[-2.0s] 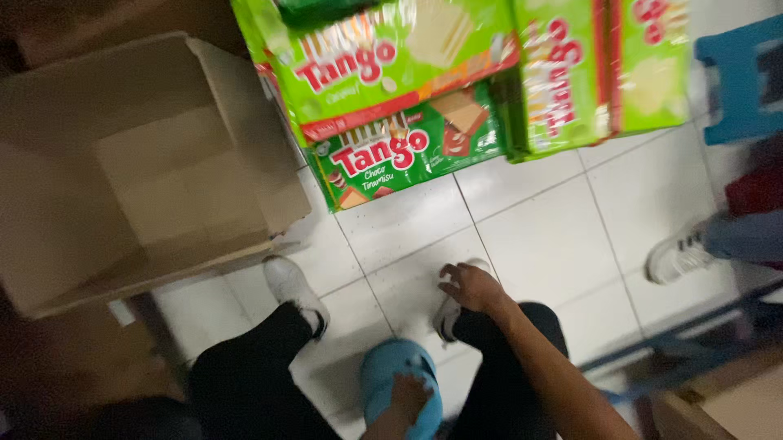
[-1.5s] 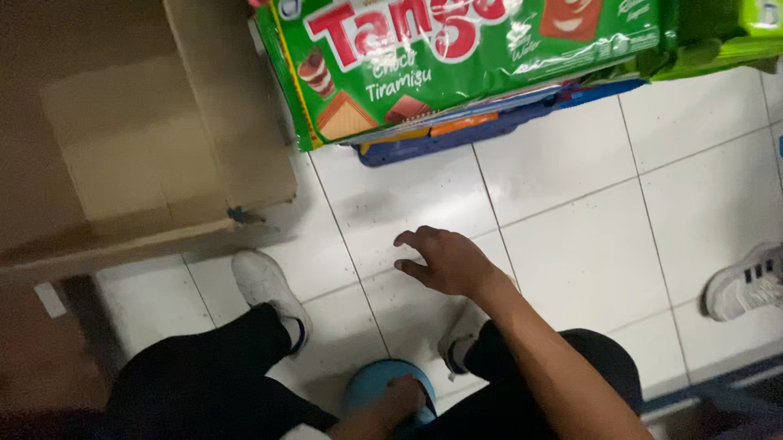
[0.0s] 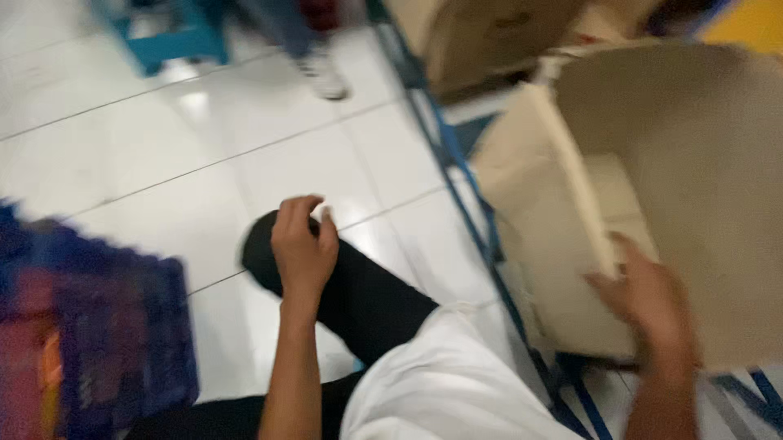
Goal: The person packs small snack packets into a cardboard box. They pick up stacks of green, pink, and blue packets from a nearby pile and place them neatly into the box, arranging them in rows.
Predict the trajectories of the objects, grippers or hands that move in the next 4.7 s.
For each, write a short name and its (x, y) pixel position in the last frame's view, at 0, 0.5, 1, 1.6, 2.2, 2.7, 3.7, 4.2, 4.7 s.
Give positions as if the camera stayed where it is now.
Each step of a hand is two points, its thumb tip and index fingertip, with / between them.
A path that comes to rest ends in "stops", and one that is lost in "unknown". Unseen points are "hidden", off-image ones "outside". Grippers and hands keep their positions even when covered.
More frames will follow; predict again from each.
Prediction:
open empty cardboard box: (636, 208) (656, 217) (634, 219) (284, 179) (213, 202) (214, 201) (213, 190) stops
left hand: (329, 213)/(327, 204) (528, 134)/(488, 82) (445, 138)/(469, 120) outside (77, 325)/(77, 303) (132, 309)/(105, 301) outside outside outside
right hand: (587, 273)/(614, 241) (587, 334)/(576, 295) (767, 341)/(771, 309) (475, 163)/(457, 116) (334, 176)/(317, 153) (325, 179)/(318, 151) outside outside outside

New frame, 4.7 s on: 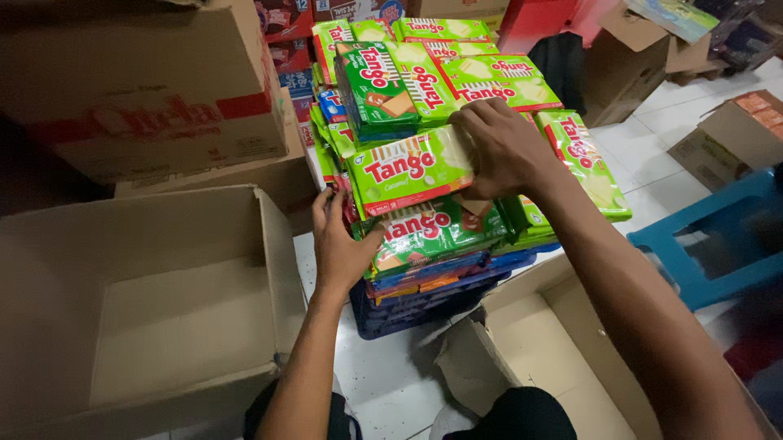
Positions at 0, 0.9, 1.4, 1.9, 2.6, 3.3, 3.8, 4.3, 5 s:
stack of lime green Tango packets: (414, 169) (591, 333) (562, 319) (498, 337) (482, 329) (495, 316) stops
dark green Tango tiramisu packets: (434, 232) (434, 232) (434, 232) (434, 232) (434, 232) (434, 232) (430, 233) (418, 251) (594, 341)
left hand: (387, 227)/(347, 192) (577, 365)/(558, 297) (562, 329)/(550, 296) (500, 348)/(492, 321) (485, 337)/(488, 317) (584, 315)/(585, 288) (429, 279)/(435, 215) (432, 289)/(436, 208) (599, 335)/(580, 283)
right hand: (466, 192)/(457, 132) (656, 413)/(666, 389) outside/(523, 437) outside/(536, 438) outside/(541, 436) (592, 419)/(584, 403) (493, 369)/(489, 360) (488, 359)/(486, 344) (575, 361)/(593, 319)

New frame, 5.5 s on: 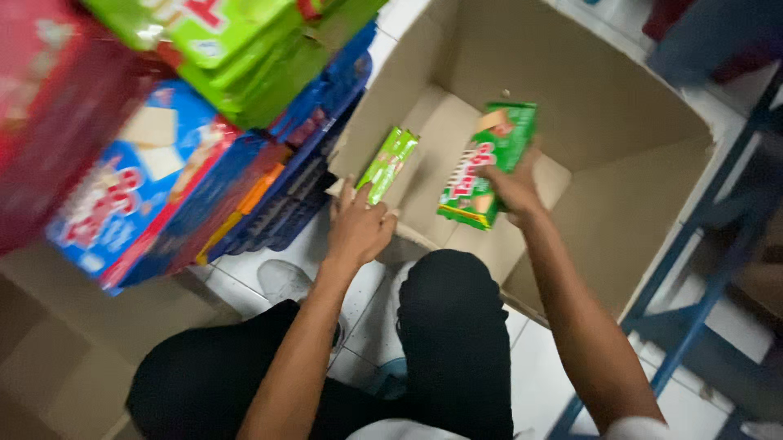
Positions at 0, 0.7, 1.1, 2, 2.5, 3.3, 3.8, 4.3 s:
dark green Tango tiramisu packets: (487, 165) (406, 172) (406, 171) stops
left hand: (391, 218)/(385, 211) (385, 213)/(382, 215) (385, 213)/(381, 215) (383, 210)/(379, 212) (380, 208)/(382, 196) outside outside unknown
right hand: (474, 165)/(525, 134) (379, 177)/(412, 156) (373, 178)/(414, 151) (378, 193)/(404, 156) (377, 191)/(367, 141) (329, 237)/(325, 227) (341, 214)/(338, 207) (325, 218)/(319, 213)

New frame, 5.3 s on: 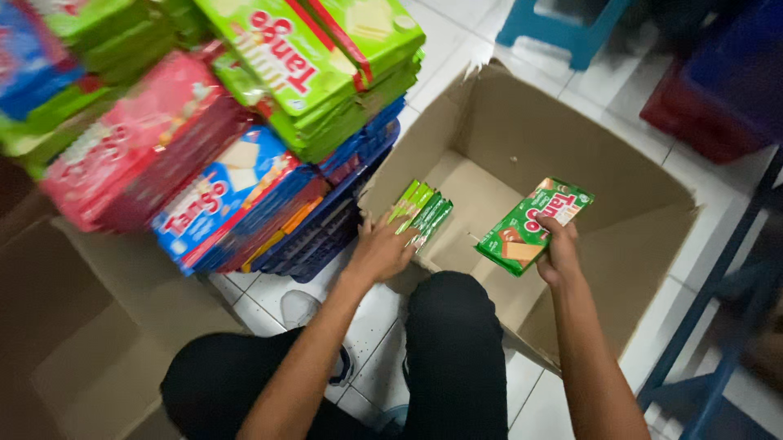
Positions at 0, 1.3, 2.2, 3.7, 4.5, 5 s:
dark green Tango packet: (535, 226) (440, 240) hidden hidden (447, 234) (447, 234)
blue Tango packet: (27, 64) (27, 64) (27, 64) (316, 225) (483, 243) (456, 232)
left hand: (413, 252)/(421, 236) (424, 261)/(422, 263) (231, 190)/(236, 188) (323, 265)/(291, 211) (412, 274)/(422, 266) (416, 275)/(426, 263)
right hand: (536, 217)/(542, 213) (435, 232)/(457, 239) (320, 274)/(309, 257) (336, 254)/(341, 199) (474, 248)/(489, 244) (435, 238)/(458, 234)

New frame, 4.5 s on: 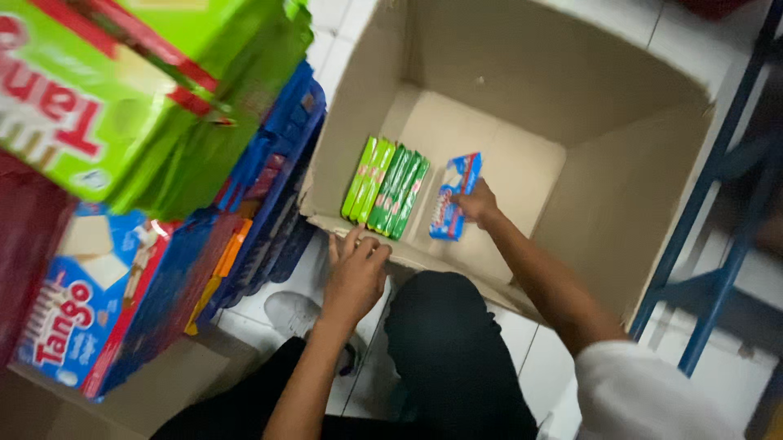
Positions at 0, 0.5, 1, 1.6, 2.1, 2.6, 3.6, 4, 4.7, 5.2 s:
blue Tango packet: (456, 196) (423, 192) (419, 199) stops
lime green Tango packet: outside outside outside outside outside outside outside outside (533, 162) (448, 206)
left hand: (380, 267)/(388, 255) (384, 266)/(392, 251) (384, 269)/(393, 252) (382, 263)/(391, 253) (337, 274)/(341, 263) outside outside outside (391, 250)/(397, 227) (407, 274)/(400, 256)
right hand: (448, 198)/(465, 187) (401, 201)/(427, 184) (399, 213)/(424, 202) (419, 212)/(438, 197) (357, 266)/(348, 272) (283, 310)/(287, 320) (291, 284)/(286, 285) (260, 330)/(254, 301) (518, 168)/(538, 152) (439, 203)/(458, 195)

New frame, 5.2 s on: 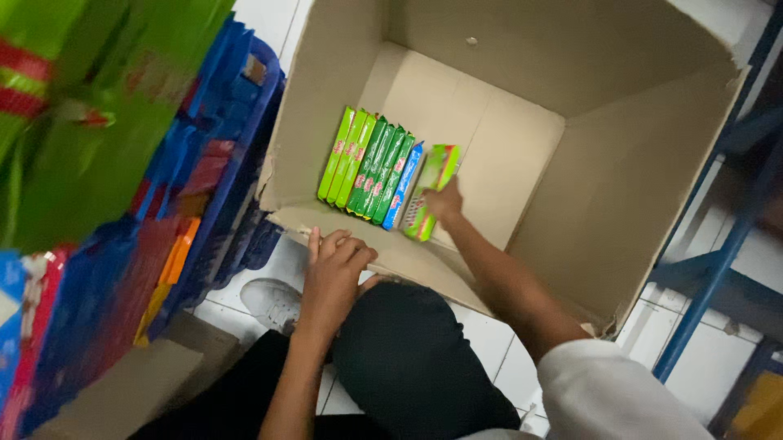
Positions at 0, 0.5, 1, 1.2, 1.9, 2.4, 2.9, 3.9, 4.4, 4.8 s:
lime green Tango packet: (431, 192) (412, 185) (415, 186) (411, 190) (413, 192) (402, 204) stops
left hand: (382, 277)/(374, 258) (381, 272)/(377, 252) (380, 272)/(374, 254) (380, 271)/(375, 255) (369, 268)/(374, 261) (370, 269)/(373, 264) (369, 274)/(372, 267) (370, 276)/(373, 268) (369, 272)/(374, 267) (358, 275)/(360, 258)
right hand: (422, 190)/(441, 180) (393, 198)/(417, 174) (395, 196)/(427, 186) (390, 198)/(413, 187) (390, 209)/(420, 195) (385, 168)/(408, 135) (382, 172)/(403, 135) (360, 158)/(372, 121) (355, 145)/(379, 115) (392, 141)/(416, 113)

